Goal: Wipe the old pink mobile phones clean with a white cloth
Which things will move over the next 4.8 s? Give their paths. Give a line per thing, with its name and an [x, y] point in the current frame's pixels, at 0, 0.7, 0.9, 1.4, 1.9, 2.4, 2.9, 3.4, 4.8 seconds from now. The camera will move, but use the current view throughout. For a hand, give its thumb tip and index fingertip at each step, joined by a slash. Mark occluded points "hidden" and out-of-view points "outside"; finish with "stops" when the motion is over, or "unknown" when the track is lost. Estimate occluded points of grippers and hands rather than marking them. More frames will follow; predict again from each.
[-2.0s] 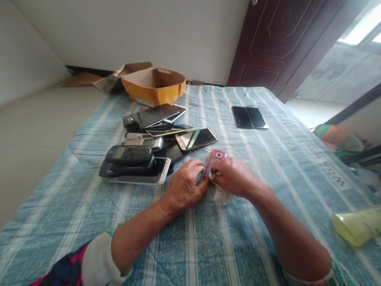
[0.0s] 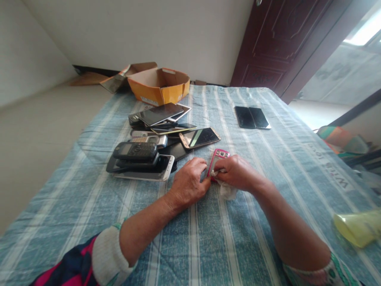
white cloth: [226, 190] [224, 189] [222, 190] [220, 188] [219, 189] [233, 169] [216, 194] [234, 199] [226, 197]
left hand: [208, 177]/[210, 173] [207, 175]/[210, 173] [206, 175]/[210, 171] [206, 177]/[211, 172] [207, 177]/[211, 171] [207, 178]/[211, 171] [209, 180]/[211, 172] [211, 180]/[211, 172] [211, 176]/[211, 161]
right hand: [218, 174]/[216, 179] [216, 174]/[212, 177] [216, 172]/[214, 177] [213, 171]/[209, 175] [214, 170]/[210, 174] [225, 156]/[224, 158] [214, 180]/[211, 179] [233, 185]/[224, 184] [227, 182]/[219, 180]

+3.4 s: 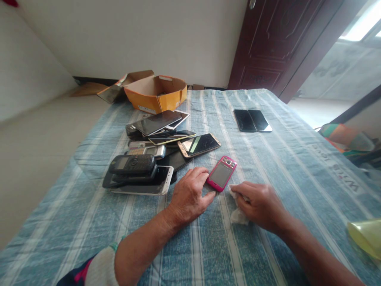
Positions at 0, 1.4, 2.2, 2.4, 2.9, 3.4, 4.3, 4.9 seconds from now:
white cloth: [239, 211] [231, 209] [221, 215] [222, 221] [221, 230] [221, 228] [229, 215] [228, 213]
left hand: [213, 190]/[213, 181] [214, 186]/[212, 170] [214, 185]/[212, 170] [216, 185]/[212, 169] [215, 185]/[212, 170] [218, 186]/[212, 170] [218, 186]/[216, 171] [218, 186]/[218, 175]
right hand: [237, 194]/[228, 193] [231, 192]/[222, 190] [223, 197]/[212, 191] [221, 200]/[210, 194] [221, 208]/[209, 196] [221, 206]/[210, 189] [223, 186]/[227, 198] [219, 184]/[228, 197]

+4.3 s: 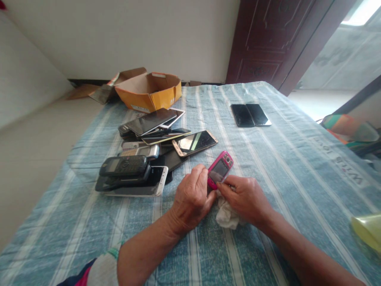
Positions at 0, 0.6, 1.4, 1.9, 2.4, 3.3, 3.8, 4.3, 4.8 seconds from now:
white cloth: [227, 214] [226, 212] [226, 213] [225, 212] [232, 208] [224, 205] [226, 204] [227, 203] [234, 185]
right hand: [220, 185]/[224, 197] [216, 183]/[226, 196] [220, 184]/[228, 195] [220, 184]/[227, 196] [226, 183]/[219, 189] [215, 179]/[218, 187] [216, 179]/[218, 187] [217, 178]/[217, 184] [234, 164]/[230, 165]

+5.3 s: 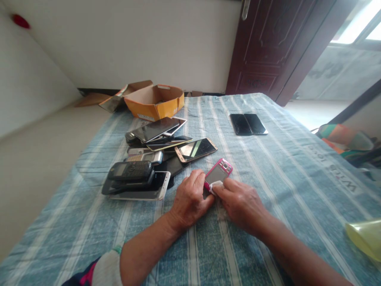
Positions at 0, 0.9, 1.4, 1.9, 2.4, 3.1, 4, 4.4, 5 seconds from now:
white cloth: [217, 188] [215, 185] [219, 181] [217, 184] [214, 187] [214, 214] [215, 219] stops
left hand: [212, 190]/[209, 182] [209, 189]/[206, 185] [214, 191]/[208, 186] [213, 195]/[209, 187] [208, 198]/[209, 186] [206, 197]/[208, 188] [208, 197]/[209, 187] stops
right hand: [218, 194]/[213, 192] [218, 194]/[211, 186] [223, 188]/[215, 181] [221, 189]/[216, 189] [218, 192]/[211, 191] [217, 200]/[207, 197] [216, 200]/[207, 201] [217, 198]/[210, 202] [218, 197]/[211, 203]

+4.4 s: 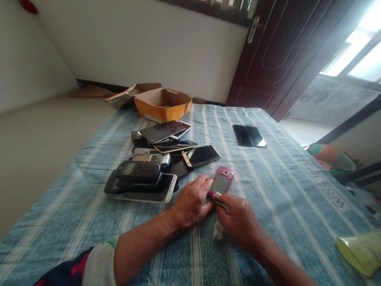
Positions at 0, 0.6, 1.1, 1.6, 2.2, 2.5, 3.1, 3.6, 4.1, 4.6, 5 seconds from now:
white cloth: [218, 225] [220, 224] [219, 223] [218, 223] [220, 223] [219, 224] [219, 223] [220, 223] [219, 223] [226, 215] [228, 201]
right hand: [220, 205]/[213, 209] [222, 204]/[214, 210] [222, 204]/[215, 210] [222, 204]/[215, 211] [223, 204]/[214, 208] [223, 205]/[214, 209] [223, 205]/[215, 209] [224, 205]/[215, 209] [223, 204]/[215, 209] [228, 198]/[222, 206] [231, 188]/[224, 189]

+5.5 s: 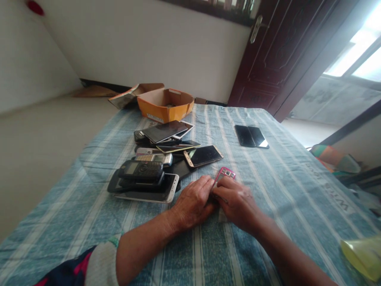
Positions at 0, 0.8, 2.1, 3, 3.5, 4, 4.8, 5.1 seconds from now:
white cloth: [223, 213] [223, 174] [228, 184] [223, 172] [224, 172] [225, 175] [237, 184] [213, 186]
left hand: [213, 202]/[217, 189] [215, 202]/[218, 183] [218, 201]/[217, 187] [218, 200]/[217, 185] [216, 200]/[218, 184] [216, 198]/[219, 181] [219, 201]/[219, 184] [214, 199]/[216, 186]
right hand: [216, 193]/[213, 201] [222, 185]/[213, 177] [236, 187]/[226, 188] [226, 183]/[219, 182] [229, 185]/[220, 183] [231, 188]/[220, 184] [246, 187]/[233, 186] [219, 194]/[211, 190]

